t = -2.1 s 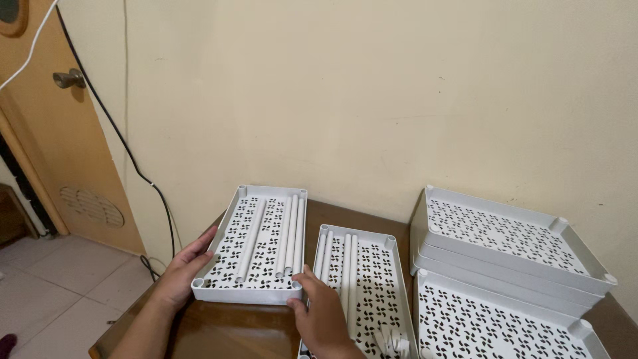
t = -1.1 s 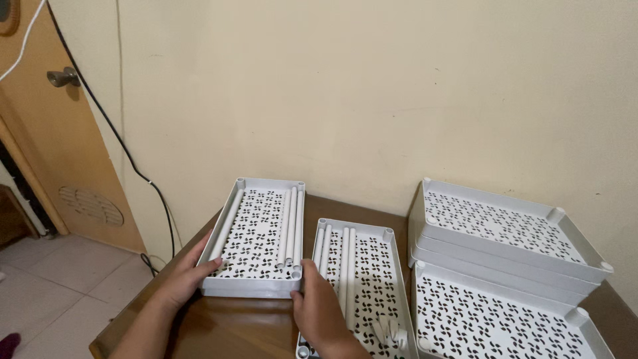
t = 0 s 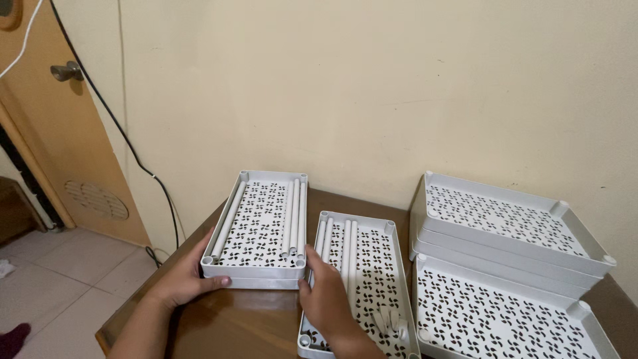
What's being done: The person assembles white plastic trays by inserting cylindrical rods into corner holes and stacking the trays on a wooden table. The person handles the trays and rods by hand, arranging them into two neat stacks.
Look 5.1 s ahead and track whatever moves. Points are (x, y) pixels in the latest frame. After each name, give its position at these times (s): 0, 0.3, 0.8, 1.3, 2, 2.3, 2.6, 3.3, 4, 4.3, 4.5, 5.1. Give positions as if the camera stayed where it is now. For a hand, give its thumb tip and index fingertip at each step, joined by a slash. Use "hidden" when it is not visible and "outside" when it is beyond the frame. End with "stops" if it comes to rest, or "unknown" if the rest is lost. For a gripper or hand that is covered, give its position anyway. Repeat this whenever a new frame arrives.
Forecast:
white perforated tray with rods: (260, 225) (260, 224) (261, 226) (259, 226) (265, 269) stops
white perforated tray with rods and pegs: (361, 284) (361, 284) (361, 284) (361, 284) (358, 285) (360, 286) (358, 285) (343, 249) (257, 210) (259, 207) (261, 209) (264, 209)
left hand: (233, 282)/(216, 228) (231, 282)/(216, 226) (232, 281)/(218, 232) (226, 283)/(218, 237) (215, 262)/(198, 236) (305, 337)/(288, 307) (324, 352)/(306, 291) (303, 321)/(287, 304) (227, 260)/(209, 246) (228, 248)/(214, 234) (233, 251)/(219, 236) (234, 256)/(215, 226)
right hand: (303, 281)/(309, 248) (300, 286)/(304, 250) (319, 274)/(325, 248) (309, 295)/(310, 269) (377, 279)/(394, 272) (384, 292)/(397, 287) (383, 295)/(394, 285) (372, 267)/(389, 237) (289, 268)/(307, 230) (293, 254)/(301, 232) (293, 259)/(307, 229) (298, 263)/(309, 236)

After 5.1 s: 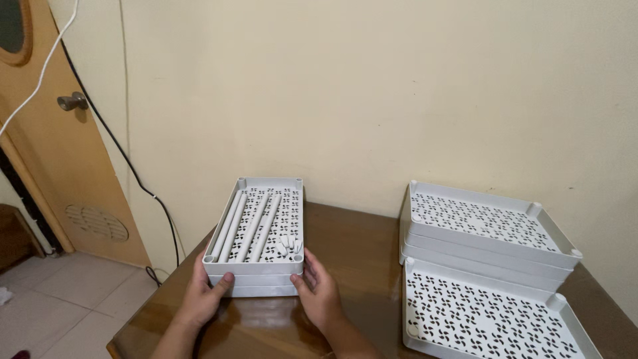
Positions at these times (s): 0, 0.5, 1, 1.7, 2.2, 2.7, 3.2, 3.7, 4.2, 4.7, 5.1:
white perforated tray with rods and pegs: (260, 226) (260, 228) (283, 234) (273, 245) stops
empty white perforated tray: (488, 319) (488, 319) (488, 319) (500, 330) (486, 339) (478, 318) (420, 265) (379, 250) (346, 244) (292, 213) (291, 227)
left hand: (232, 272)/(214, 244) (231, 275)/(215, 249) (245, 282)/(235, 255) (380, 334)/(388, 295) (438, 340)/(400, 279) (399, 304)/(387, 276) (325, 246)/(336, 230) (346, 245)/(341, 227) (293, 220)/(292, 214) (249, 220)/(250, 202) (244, 239)/(248, 214)
right hand: (293, 277)/(304, 250) (296, 278)/(302, 262) (305, 288)/(321, 285) (480, 299)/(498, 290) (543, 340)/(584, 341) (561, 320)/(604, 333) (532, 288)/(513, 274) (479, 314)/(470, 287) (415, 328)/(420, 318) (333, 279)/(338, 262) (320, 297)/(331, 280)

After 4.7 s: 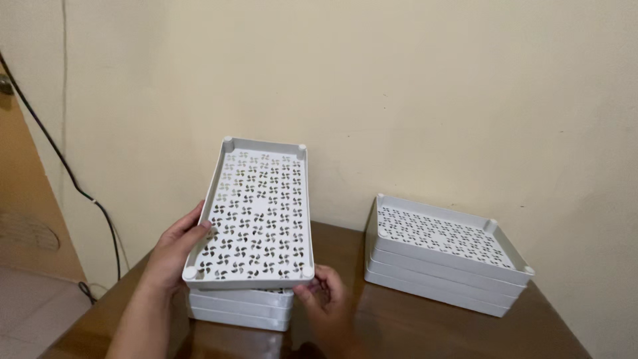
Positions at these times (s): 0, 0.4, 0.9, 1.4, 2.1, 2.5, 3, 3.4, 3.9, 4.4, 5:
white perforated tray with rods: (239, 311) (239, 311) (239, 311) (239, 311) (239, 311) (239, 311) (259, 300) (304, 299) (319, 301) (317, 299) (323, 297)
white plastic tray: (239, 321) (239, 321) (239, 321) (239, 321) (239, 321) (239, 321) (257, 311) (302, 309) (318, 310) (316, 310) (321, 308)
white perforated tray with rods and pegs: (240, 298) (240, 298) (240, 298) (240, 298) (240, 298) (240, 298) (261, 288) (307, 288) (321, 289) stops
empty white perforated tray: (256, 214) (255, 229) (254, 232) (253, 233) (253, 230) (253, 229) (267, 223) (298, 222) (306, 227) stops
left hand: (208, 221)/(209, 201) (201, 241)/(207, 214) (196, 247)/(205, 218) (193, 239)/(203, 218) (194, 250)/(202, 220) (197, 251)/(205, 219) (224, 252)/(215, 214) (269, 283)/(249, 217) (296, 296)/(258, 229) (294, 291)/(256, 230) (294, 287)/(258, 230)
right hand: (297, 285)/(303, 267) (283, 304)/(294, 286) (288, 297)/(293, 278) (286, 298)/(292, 279) (287, 299)/(291, 276) (288, 304)/(292, 277) (301, 290)/(317, 262) (342, 270)/(354, 250) (360, 265)/(366, 252) (357, 261)/(360, 248) (363, 263)/(362, 255)

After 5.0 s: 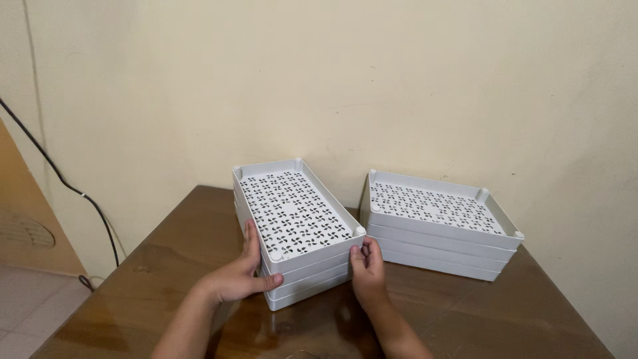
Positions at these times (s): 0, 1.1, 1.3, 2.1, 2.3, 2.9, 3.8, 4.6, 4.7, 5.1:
white perforated tray with rods: (312, 282) (314, 281) (316, 283) (267, 263) (269, 265) (264, 269) (269, 263) stops
white plastic tray: (312, 293) (315, 291) (315, 293) (269, 276) (270, 277) (266, 281) (271, 273) stops
white perforated tray with rods and pegs: (312, 270) (316, 270) (317, 270) (265, 250) (265, 251) (261, 255) (266, 251) stops
empty white perforated tray: (292, 210) (288, 212) (289, 209) (288, 211) (285, 211) (275, 206) (283, 208) (277, 214) stops
left hand: (284, 275)/(245, 221) (304, 290)/(272, 271) (298, 295)/(272, 268) (252, 246)/(248, 241) (247, 245)/(243, 238) (240, 243)/(232, 239) (241, 228)/(217, 211) (203, 215)/(189, 205) (205, 219)/(189, 207) (212, 221)/(198, 212)
right hand: (353, 246)/(353, 239) (348, 247)/(360, 230) (348, 251)/(375, 241) (290, 292)/(325, 242) (292, 291)/(324, 243) (292, 292)/(328, 250) (309, 280)/(332, 238) (327, 269)/(347, 226) (329, 267)/(350, 224) (333, 265)/(356, 224)

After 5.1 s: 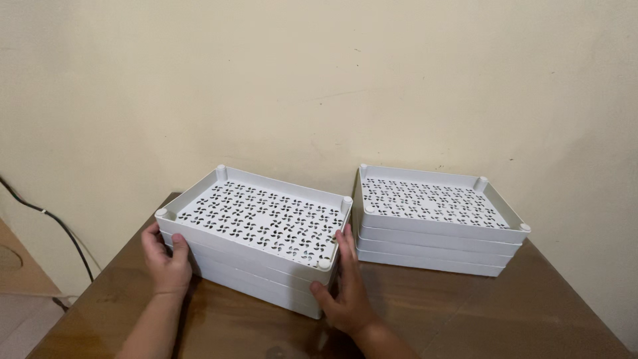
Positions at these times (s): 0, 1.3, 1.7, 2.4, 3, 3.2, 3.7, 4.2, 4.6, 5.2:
white perforated tray with rods: (247, 279) (272, 241) (273, 241) (290, 246) stops
white plastic tray: (249, 292) (272, 253) (274, 253) (290, 259) stops
white perforated tray with rods and pegs: (245, 265) (264, 229) (265, 227) (261, 232) stops
empty white perforated tray: (260, 219) (272, 193) (272, 193) (280, 193) stops
empty white perforated tray: (435, 202) (435, 202) (435, 202) (435, 202) (438, 210) (444, 204) (449, 209) (456, 216) (451, 220) (438, 236)
stack of white trays with rods: (435, 249) (435, 249) (435, 249) (435, 249) (424, 260) (428, 256) (432, 263) (437, 271) (441, 236) (441, 236)
left hand: (180, 233)/(164, 223) (275, 277)/(243, 241) (270, 283)/(248, 241) (287, 299)/(289, 276) (366, 273)/(342, 240) (371, 275)/(353, 238) (373, 268)/(355, 245) (381, 258)/(351, 223) (351, 233)/(348, 229) (310, 204)/(306, 209)
right hand: (314, 282)/(340, 232) (317, 280)/(331, 249) (314, 288)/(326, 254) (387, 266)/(385, 257) (490, 279)/(509, 259) (488, 278)/(505, 256) (501, 276)/(515, 264) (511, 273)/(535, 246) (514, 279)/(537, 250) (552, 277)/(544, 247)

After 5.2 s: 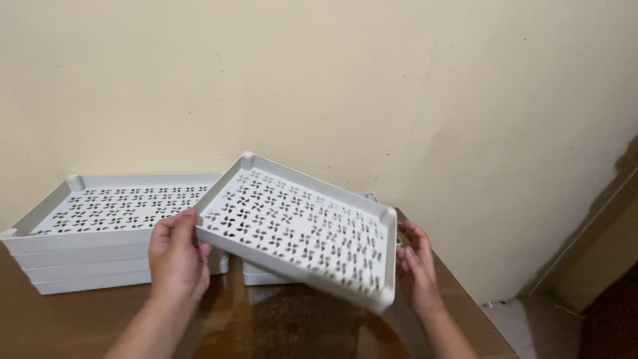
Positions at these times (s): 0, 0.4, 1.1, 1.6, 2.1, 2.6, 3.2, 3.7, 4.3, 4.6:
empty white perforated tray: (299, 228) (284, 265) (264, 286) (244, 317) (209, 339) (173, 358) outside outside outside outside
left hand: (188, 212)/(185, 218) (191, 211)/(190, 200) (222, 326)/(199, 263) (199, 330)/(190, 301) (175, 351)/(173, 321) (143, 348)/(140, 331) outside outside outside outside
right hand: (408, 250)/(407, 225) (362, 281)/(352, 255) (322, 297)/(320, 256) (314, 326)/(312, 279) outside/(286, 301) outside/(270, 310) outside/(172, 321) outside/(171, 334) outside/(162, 335) outside/(164, 333)

